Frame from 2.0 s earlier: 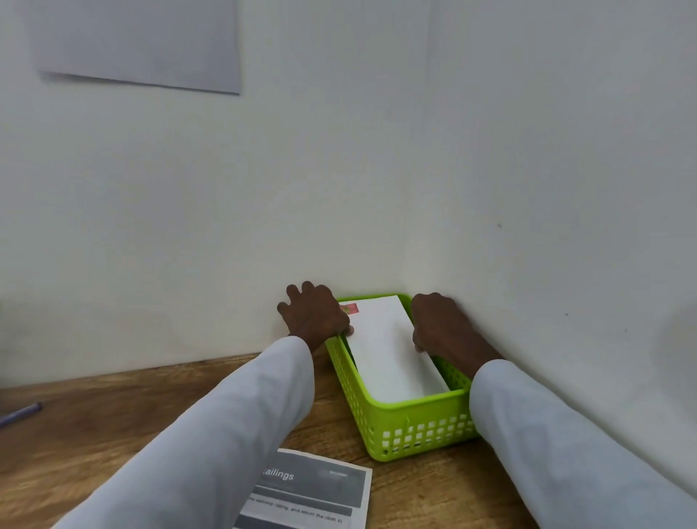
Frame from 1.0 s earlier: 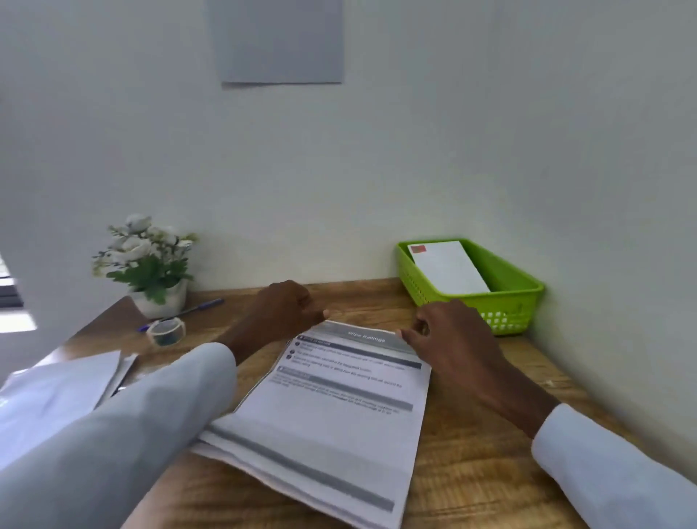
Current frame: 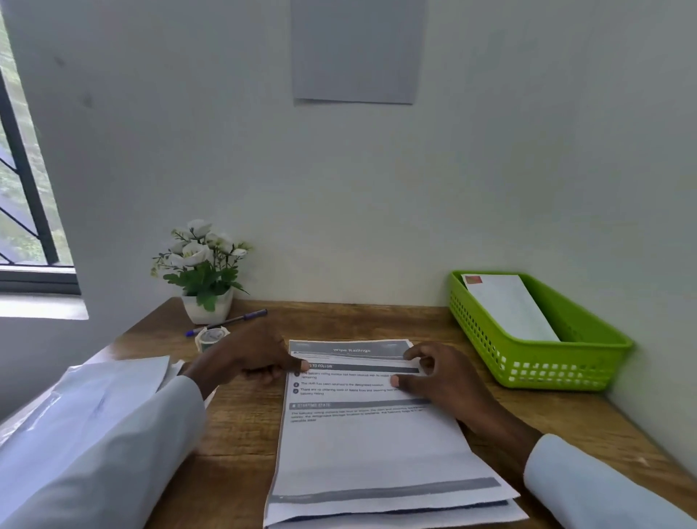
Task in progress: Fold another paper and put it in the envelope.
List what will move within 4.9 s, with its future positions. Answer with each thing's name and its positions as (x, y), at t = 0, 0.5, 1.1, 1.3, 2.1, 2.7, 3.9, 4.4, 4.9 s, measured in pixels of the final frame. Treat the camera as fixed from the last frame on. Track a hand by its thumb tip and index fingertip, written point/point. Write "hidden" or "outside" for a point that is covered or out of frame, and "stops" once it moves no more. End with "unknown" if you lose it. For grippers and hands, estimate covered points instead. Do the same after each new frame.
Wipe Railings printed sheet: (368, 420) (363, 411) (361, 395) (354, 395) (366, 354) (370, 407) (359, 371) (371, 344) (374, 354)
left hand: (309, 367)/(287, 372) (300, 358)/(300, 347) (322, 339)/(328, 331) (316, 328)/(321, 323) (307, 337)/(319, 324) (338, 353)/(333, 346) (314, 312)/(314, 313) (323, 351)/(330, 329) (295, 327)/(315, 336)
right hand: (390, 377)/(403, 356) (405, 356)/(415, 338) (412, 337)/(404, 330) (408, 350)/(399, 342) (442, 345)/(415, 334) (404, 360)/(402, 337) (413, 343)/(408, 340) (424, 342)/(415, 326) (434, 324)/(420, 331)

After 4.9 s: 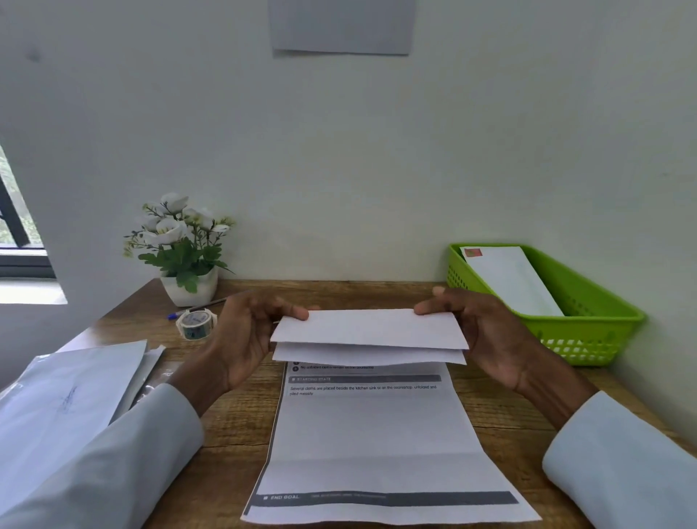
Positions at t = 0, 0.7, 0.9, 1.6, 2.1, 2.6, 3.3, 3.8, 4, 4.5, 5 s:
Wipe Railings printed sheet: (368, 334) (334, 395) (348, 381) (355, 374) (361, 379) (361, 376) (350, 366) stops
white envelope with blue signature: (59, 411) (59, 411) (59, 411) (59, 411) (59, 411) (59, 411) (67, 473) (70, 451) (89, 407) (226, 321) (294, 313)
left hand: (281, 308)/(303, 316) (356, 349)/(357, 350) (349, 352)/(346, 358) (335, 352)/(330, 340) (353, 367)/(337, 329) (329, 330)/(318, 311) (85, 370)/(39, 367) (28, 385)/(17, 349) (14, 350)/(26, 314) (215, 244)/(221, 253) (300, 267)/(330, 255)
right hand: (432, 301)/(418, 308) (359, 340)/(359, 346) (370, 331)/(375, 341) (386, 347)/(378, 330) (373, 380)/(390, 342) (321, 330)/(326, 331) (101, 398)/(115, 389) (98, 390)/(140, 345) (121, 352)/(148, 321) (300, 268)/(301, 258) (378, 294)/(384, 287)

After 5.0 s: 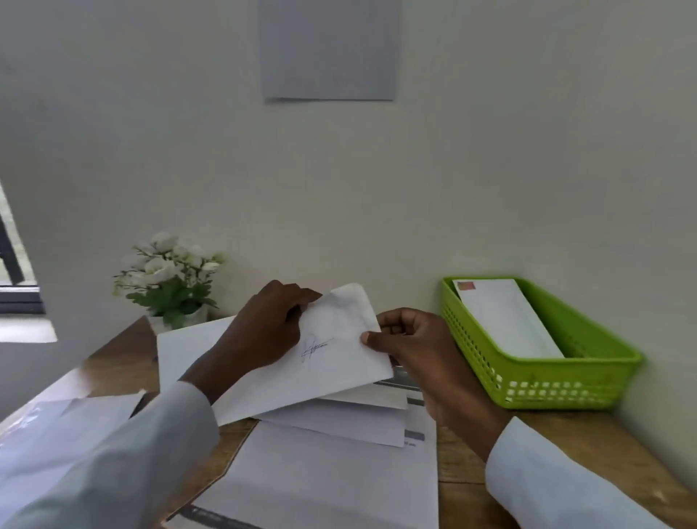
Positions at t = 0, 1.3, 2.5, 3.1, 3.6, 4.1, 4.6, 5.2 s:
Wipe Railings printed sheet: (343, 414) (343, 414) (332, 412) (352, 394) (375, 336) (370, 366) (372, 392) (383, 374)
white envelope with blue signature: (281, 354) (296, 346) (261, 355) (241, 347) (215, 329) (219, 331) (235, 337) (259, 346)
left hand: (288, 307)/(318, 295) (321, 399)/(313, 292) (281, 401)/(285, 317) (261, 398)/(267, 313) (234, 379)/(222, 293) (234, 383)/(230, 291) (250, 388)/(268, 302) (279, 395)/(290, 308)
right hand: (365, 336)/(371, 329) (365, 321)/(355, 326) (346, 379)/(350, 369) (360, 391)/(365, 384) (393, 344)/(392, 336) (387, 369)/(382, 362) (382, 382)/(374, 377) (383, 375)/(386, 370)

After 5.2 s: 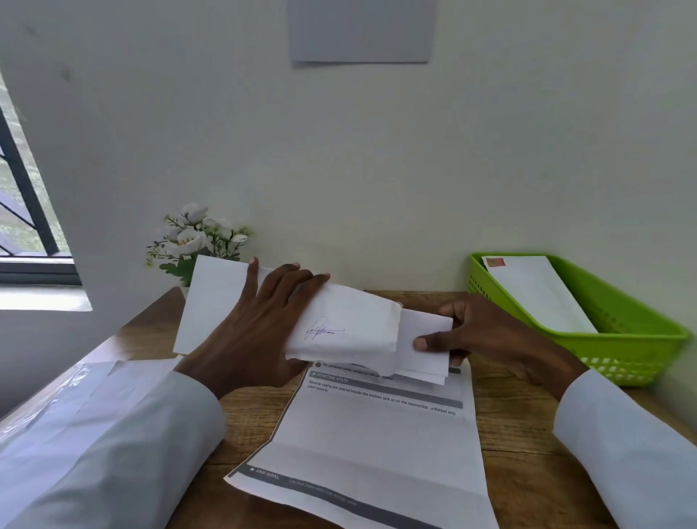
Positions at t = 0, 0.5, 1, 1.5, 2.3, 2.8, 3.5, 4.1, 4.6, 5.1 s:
Wipe Railings printed sheet: (419, 344) (411, 336) (406, 336) (418, 323) hidden hidden hidden hidden hidden hidden
white envelope with blue signature: (289, 316) (293, 321) (299, 330) (312, 332) (315, 331) (349, 271) (347, 282) (354, 290) (357, 227) (388, 346)
left hand: (312, 363)/(321, 279) (324, 366)/(325, 279) (340, 375)/(340, 283) (334, 385)/(331, 280) (355, 379)/(352, 284) (377, 334)/(315, 220) (321, 256)/(332, 238) (339, 267)/(342, 260) (302, 160)/(293, 156) (300, 273)/(296, 274)
right hand: (416, 346)/(419, 341) (418, 336)/(412, 329) (405, 328)/(406, 326) (410, 312)/(416, 312) (405, 318)/(391, 319) (383, 290)/(382, 287) (414, 260)/(455, 264) (401, 269)/(403, 249) (367, 126)/(378, 118) (305, 251)/(312, 251)

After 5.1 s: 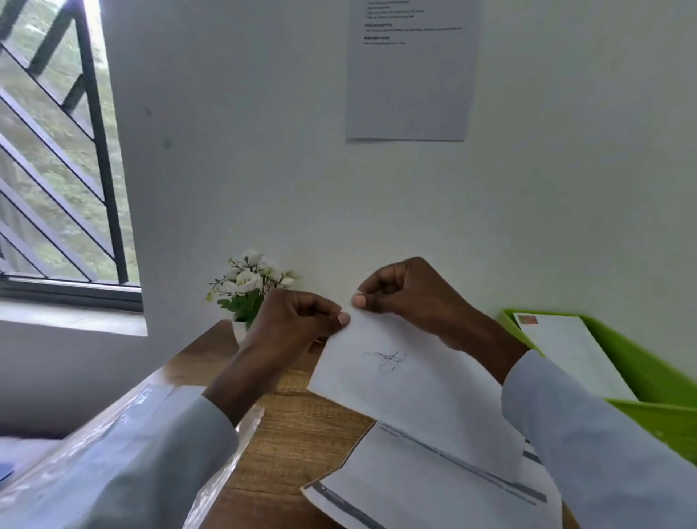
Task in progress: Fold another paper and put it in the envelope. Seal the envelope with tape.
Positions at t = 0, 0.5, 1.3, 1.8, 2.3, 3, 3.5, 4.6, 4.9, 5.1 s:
white envelope with blue signature: (425, 393) (424, 424) (421, 395) (407, 428) (379, 433) (385, 447) (371, 439) stops
small cream piece of stamp tape: hidden hidden hidden hidden hidden hidden hidden (281, 366) (287, 354) (295, 353)
left hand: (347, 319)/(344, 320) (346, 357)/(341, 350) (339, 401)/(339, 394) (333, 388)/(322, 391) (297, 398)/(286, 398) (340, 420)/(338, 406) (280, 359)/(273, 359) (270, 373)/(266, 365) (270, 362)/(268, 361) (285, 343)/(289, 347)
right hand: (354, 301)/(359, 301) (346, 347)/(349, 351) (350, 327)/(351, 334) (342, 376)/(339, 371) (456, 406)/(451, 395) (438, 418)/(438, 409) (314, 356)/(318, 355) (286, 364)/(286, 365) (291, 355)/(291, 353) (306, 353)/(308, 348)

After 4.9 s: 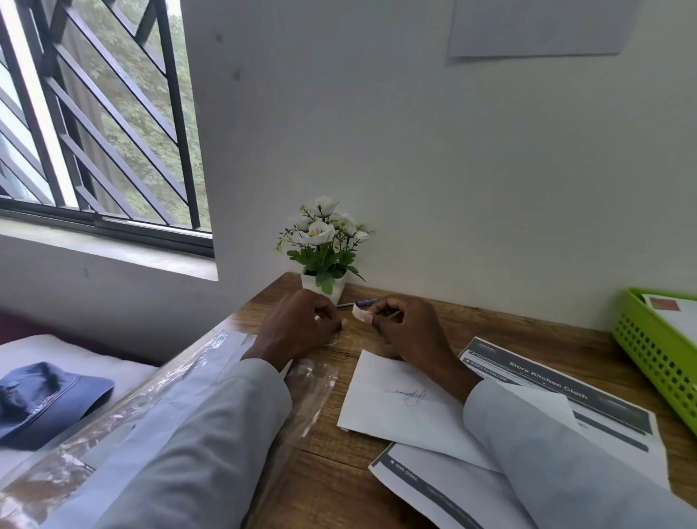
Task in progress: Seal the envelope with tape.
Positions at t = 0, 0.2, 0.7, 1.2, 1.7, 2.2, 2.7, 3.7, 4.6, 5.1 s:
small cream piece of stamp tape: (362, 314) (374, 314) (467, 354) (525, 328) (554, 369) (535, 385) (539, 398) (558, 404) stops
left hand: (344, 321)/(341, 319) (363, 303)/(367, 307) (462, 351)/(459, 357) (516, 331)/(511, 330) (545, 382)/(540, 370) (526, 369)/(532, 352) (533, 384)/(549, 358) (576, 450)/(542, 378) (576, 449)/(558, 409) (573, 449)/(536, 390)
right hand: (366, 315)/(367, 313) (388, 317)/(389, 311) (496, 335)/(493, 337) (584, 344)/(571, 341) (565, 368)/(572, 358) (549, 397)/(544, 364) (548, 409)/(550, 383) (562, 413)/(586, 389) (555, 420)/(577, 391) (538, 389)/(575, 398)

